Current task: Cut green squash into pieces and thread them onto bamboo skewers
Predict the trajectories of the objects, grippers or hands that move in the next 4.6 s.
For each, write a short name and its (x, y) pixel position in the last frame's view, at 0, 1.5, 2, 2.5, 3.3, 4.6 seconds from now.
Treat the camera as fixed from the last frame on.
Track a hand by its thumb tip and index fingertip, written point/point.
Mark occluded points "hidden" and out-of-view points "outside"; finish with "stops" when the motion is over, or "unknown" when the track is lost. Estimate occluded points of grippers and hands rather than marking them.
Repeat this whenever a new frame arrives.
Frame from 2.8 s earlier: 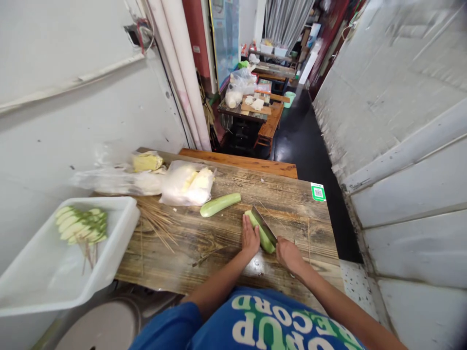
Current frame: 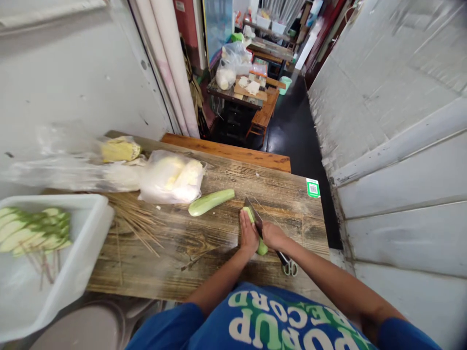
steel cleaver: (255, 216) (265, 250) (283, 253) (290, 260) (251, 234) (236, 229)
green squash, later a pale half: (255, 231) (247, 237) (259, 232) (269, 228) stops
green squash: (211, 201) (211, 201) (211, 201) (212, 202) hidden (234, 238)
left hand: (253, 224)/(246, 210) (241, 229)/(235, 219) (252, 227)/(251, 218) (221, 207)/(221, 194) unknown
right hand: (259, 232)/(260, 230) (276, 276)/(275, 269) (292, 286)/(286, 272) (295, 291)/(289, 283) (264, 255)/(262, 253) (246, 249)/(246, 246)

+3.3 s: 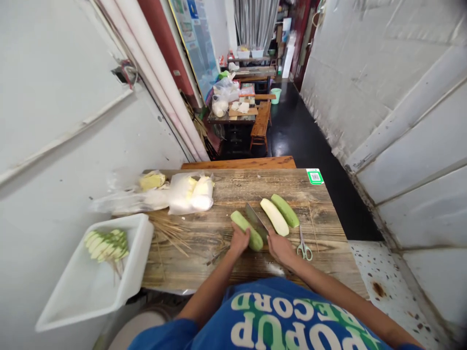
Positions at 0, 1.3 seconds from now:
steel cleaver: (256, 223) (242, 220)
right hand: (269, 238)/(269, 238) (253, 235)/(254, 234)

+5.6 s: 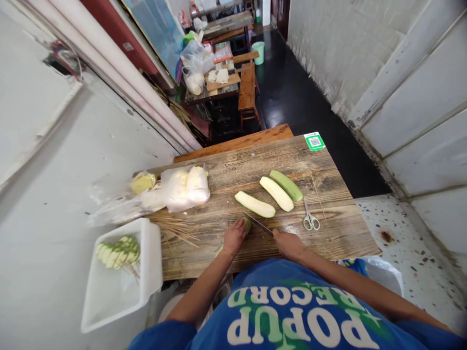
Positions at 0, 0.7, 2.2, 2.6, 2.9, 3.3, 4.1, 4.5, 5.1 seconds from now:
steel cleaver: (259, 225) (261, 229) (428, 255) (339, 231) (293, 222) (289, 223) (285, 223) (300, 228) (296, 238)
pale squash half: (255, 204) (255, 204) (255, 204) (255, 205) (253, 205) (250, 213) (250, 216) (240, 200) (244, 192)
left hand: (246, 231)/(248, 222) (241, 226)/(242, 221) (354, 280)/(374, 276) (270, 224)/(276, 206) (265, 221)/(271, 204) (269, 220)/(268, 207) (270, 222)/(268, 209) (256, 208)/(260, 195) (283, 217)/(285, 208)

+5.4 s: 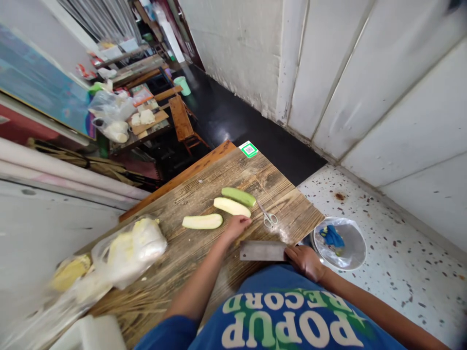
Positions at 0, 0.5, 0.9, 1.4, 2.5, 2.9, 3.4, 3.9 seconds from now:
steel cleaver: (263, 251) (270, 243) (226, 245) (213, 254) (215, 252) (214, 256) (215, 255) (217, 254)
green squash: (210, 274) (210, 274) (208, 264) stops
left hand: (257, 220)/(258, 222) (242, 243)/(240, 231) (214, 263)/(215, 253) (215, 264)/(220, 258) (214, 260)/(218, 255) (215, 261)/(217, 260) (215, 262)/(217, 259) (215, 261)/(217, 257)
right hand: (288, 256)/(287, 258) (282, 254)/(279, 251) (248, 251)/(248, 251) (237, 256)/(235, 256) (237, 256)/(237, 257) (240, 261)/(238, 261) stops

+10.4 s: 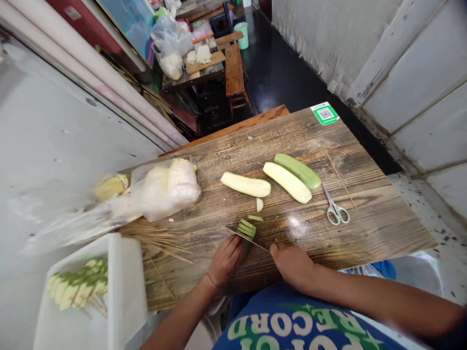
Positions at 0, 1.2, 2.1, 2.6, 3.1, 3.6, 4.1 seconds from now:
steel cleaver: (248, 239) (246, 250) (246, 252) (246, 244) (244, 253) (246, 251) (244, 256)
green squash: (242, 247) (242, 252) (240, 257) (241, 254) (241, 255) stops
left hand: (240, 252)/(247, 242) (242, 252)/(246, 249) (241, 254)/(245, 250) (240, 257)/(244, 251) (240, 257)/(243, 253) (238, 261)/(243, 255) (238, 262)/(242, 258)
right hand: (279, 257)/(276, 256) (281, 269)/(277, 269) (284, 275)/(277, 271) (281, 269)/(273, 262) (284, 279)/(274, 271) (280, 275)/(273, 268) (285, 285)/(274, 276)

